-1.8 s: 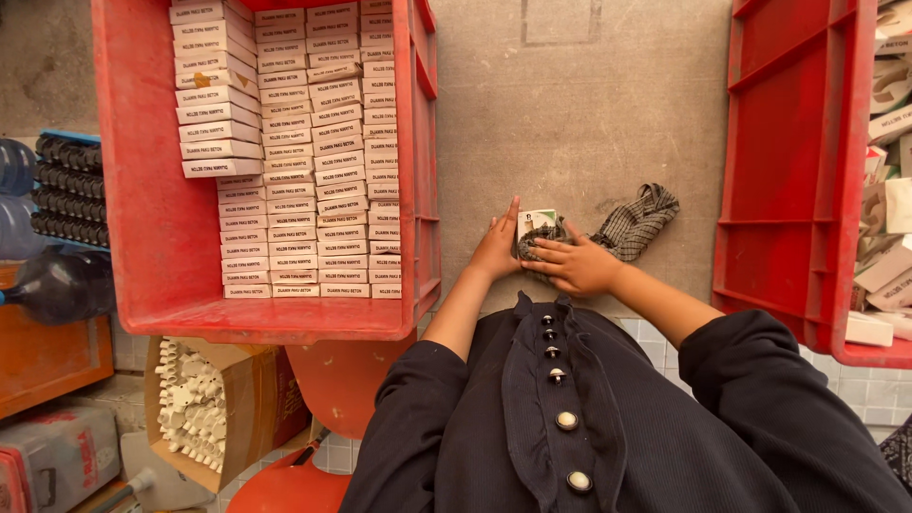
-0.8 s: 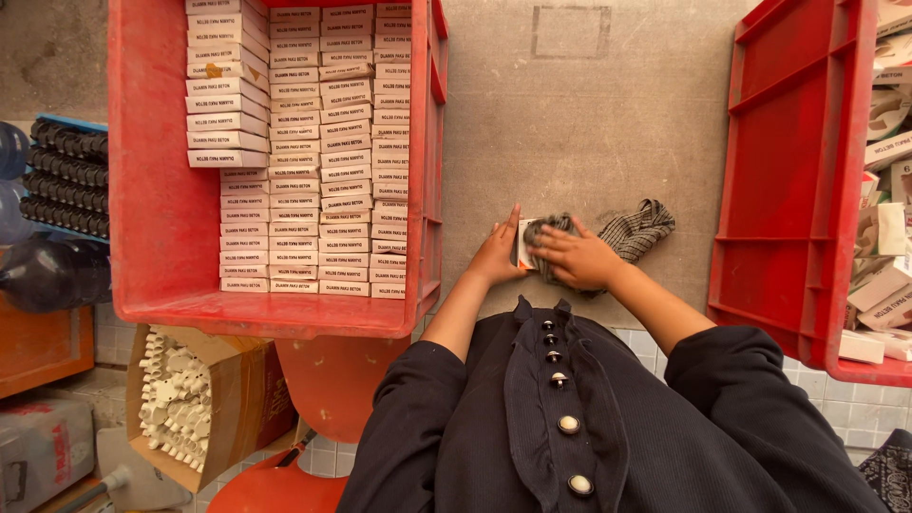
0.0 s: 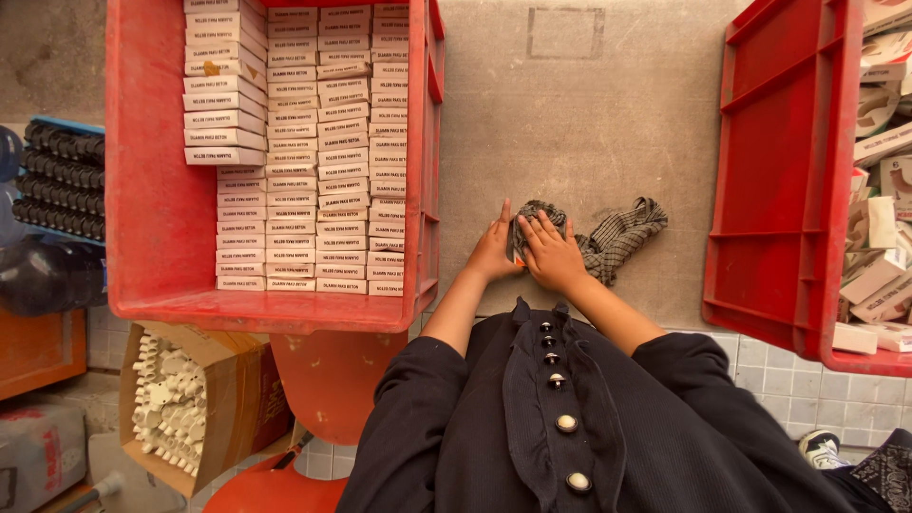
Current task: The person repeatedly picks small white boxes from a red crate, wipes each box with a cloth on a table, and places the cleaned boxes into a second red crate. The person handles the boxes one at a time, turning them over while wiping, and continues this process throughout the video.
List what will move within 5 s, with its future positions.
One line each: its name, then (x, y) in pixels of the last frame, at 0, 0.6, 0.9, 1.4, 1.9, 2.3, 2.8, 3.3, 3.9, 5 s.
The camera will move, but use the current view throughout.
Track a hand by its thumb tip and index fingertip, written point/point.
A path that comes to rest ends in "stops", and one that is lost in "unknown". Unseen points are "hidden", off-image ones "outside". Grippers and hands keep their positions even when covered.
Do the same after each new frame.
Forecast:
dark checked cloth: (613, 239) (629, 238) (643, 238) (630, 236) (629, 234) (632, 236) (634, 235) (629, 234) (623, 232) (620, 240)
left hand: (523, 269)/(503, 200) (525, 275)/(508, 200) (538, 275)/(531, 194) (536, 275)/(529, 193) (540, 276)/(530, 192) (547, 272)/(529, 190) (532, 279)/(529, 202) (522, 277)/(520, 208) (522, 278)/(516, 207) (522, 275)/(512, 205)
right hand: (524, 250)/(518, 218) (573, 242)/(565, 216) (589, 240)/(575, 223) (560, 245)/(525, 230) (558, 245)/(525, 228) (566, 222)/(538, 205) (574, 227)/(546, 219) (532, 258)/(523, 229) (539, 230)/(528, 221) (528, 270)/(510, 250)

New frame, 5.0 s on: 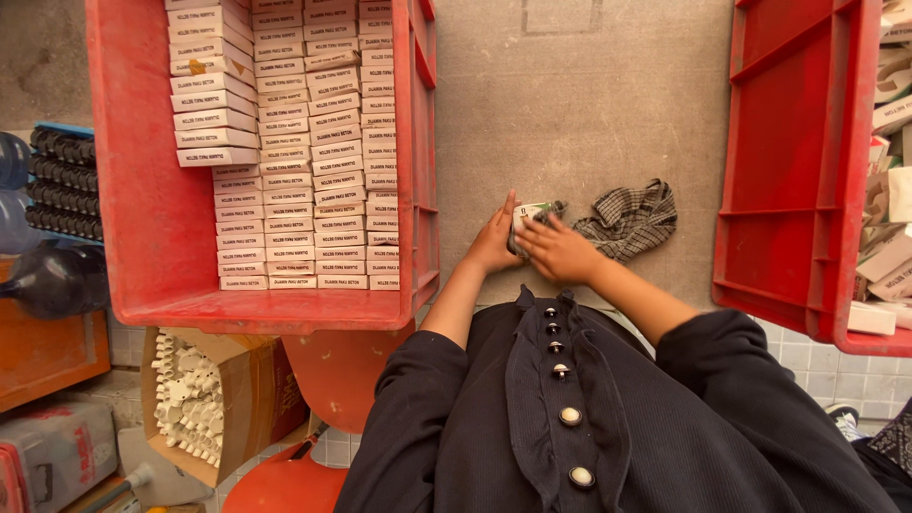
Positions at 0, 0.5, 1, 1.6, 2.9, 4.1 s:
right hand: (530, 257)/(511, 237) (528, 238)/(513, 217) (572, 209)/(564, 195) (542, 222)/(515, 211) (574, 226)/(543, 209) (508, 260)/(498, 235)

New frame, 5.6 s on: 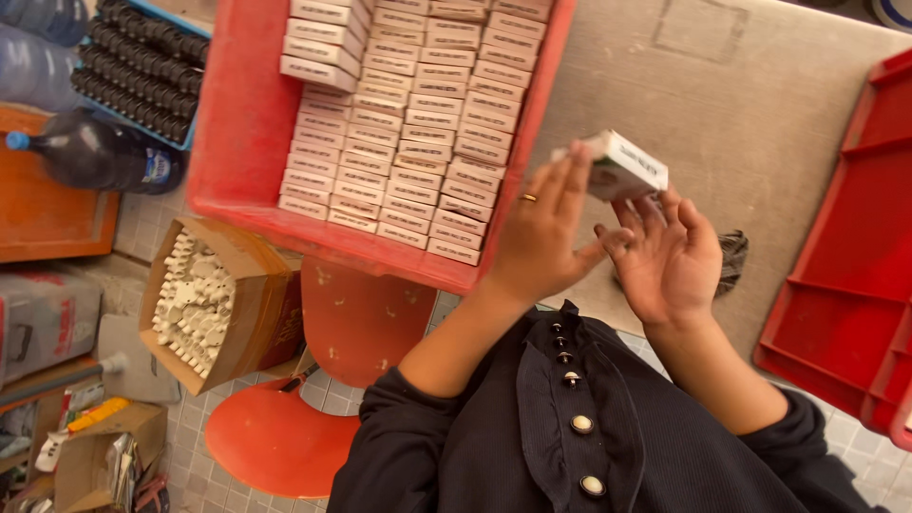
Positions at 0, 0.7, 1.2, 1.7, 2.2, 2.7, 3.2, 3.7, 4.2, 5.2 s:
small white printed box: (624, 167) (319, 96) (311, 85) (297, 81) (308, 91) stops
left hand: (626, 239)/(589, 154) (339, 98)/(315, 99) (319, 89)/(298, 92) (299, 77)/(313, 97) (294, 69)/(310, 92) (292, 74)/(307, 98) (292, 55)/(303, 76) (814, 128)/(750, 100) outside outside
right hand: (685, 200)/(666, 193) (327, 77)/(343, 84) (319, 59)/(347, 69) (300, 39)/(311, 53) (342, 57)/(360, 77) (345, 63)/(365, 84) (378, 56)/(405, 76) outside/(894, 162) outside outside

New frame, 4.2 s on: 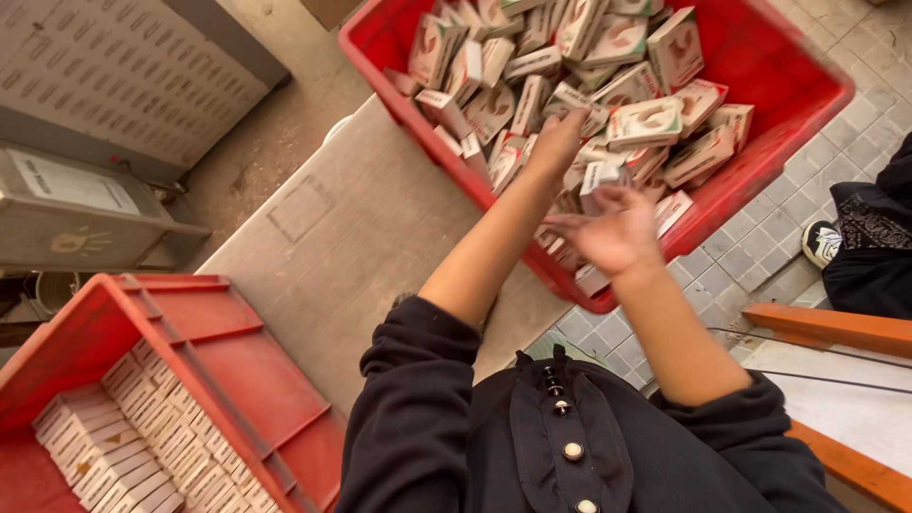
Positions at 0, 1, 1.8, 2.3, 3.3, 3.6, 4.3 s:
dark checked cloth: (425, 319) (425, 319) (446, 313) (443, 310) (436, 319) (437, 314) (445, 311)
small white printed box: (574, 107) (389, 224) (384, 370) (383, 373) (381, 364) (383, 380) (386, 372)
left hand: (595, 109)/(569, 118) (425, 281)/(359, 249) (398, 398)/(357, 353) (399, 399)/(354, 356) stops
right hand: (596, 190)/(586, 194) (424, 229)/(427, 220) (419, 338)/(391, 336) (424, 358)/(386, 362) (418, 385)/(386, 397) (397, 368)/(366, 368) (448, 352)/(404, 370)

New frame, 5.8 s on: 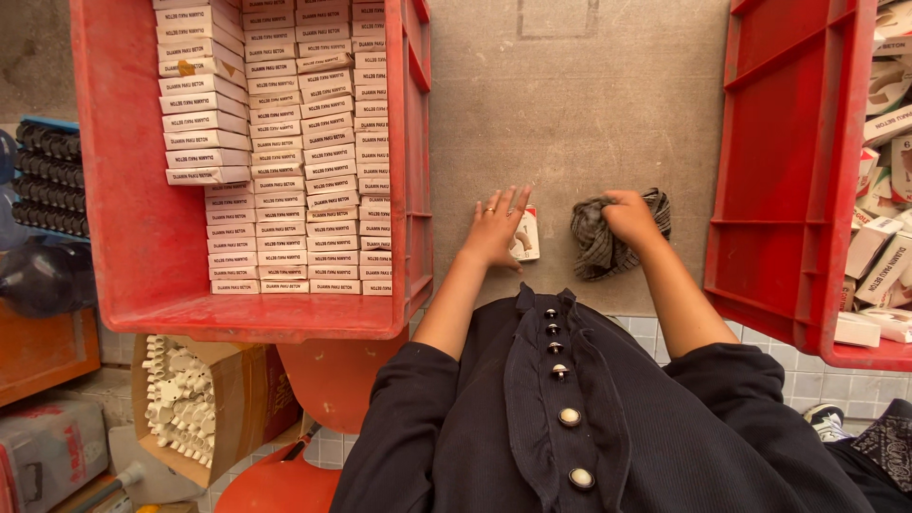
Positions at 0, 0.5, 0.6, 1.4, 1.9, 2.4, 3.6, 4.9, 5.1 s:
left hand: (517, 274)/(528, 189) (512, 266)/(505, 195) (516, 270)/(506, 196) (514, 268)/(500, 196) (514, 267)/(497, 194) (516, 267)/(499, 194) (518, 268)/(498, 187) (519, 266)/(508, 196) (517, 267)/(508, 196)
right hand: (608, 217)/(589, 201) (535, 273)/(513, 247) (542, 256)/(518, 238) (500, 274)/(497, 237) (508, 264)/(495, 242) (531, 266)/(503, 254) (534, 266)/(502, 259) (545, 266)/(513, 246) (549, 271)/(518, 264)

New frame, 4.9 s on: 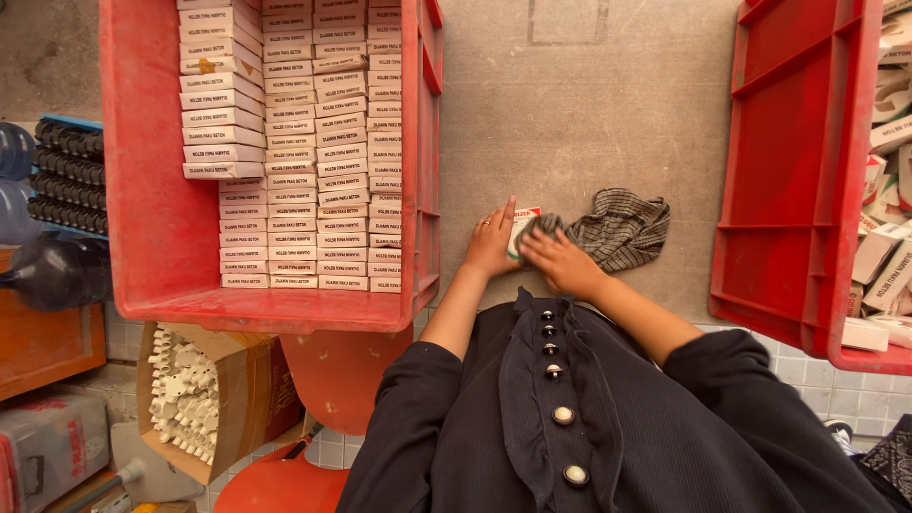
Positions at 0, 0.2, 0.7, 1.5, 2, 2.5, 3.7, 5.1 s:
small white printed box: (523, 231) (523, 232) (519, 232) (530, 211) (279, 175) (230, 187) (216, 190) hidden
left hand: (523, 265)/(513, 195) (521, 266)/(513, 196) (522, 265)/(501, 195) (529, 247)/(507, 185) (291, 198)/(216, 167) (242, 194)/(217, 189) (210, 179)/(209, 193) outside
right hand: (549, 266)/(517, 245) (552, 271)/(522, 263) (581, 237)/(565, 219) (557, 217)/(549, 215) (340, 206)/(342, 166) (228, 196)/(248, 179) (245, 173)/(246, 175) outside

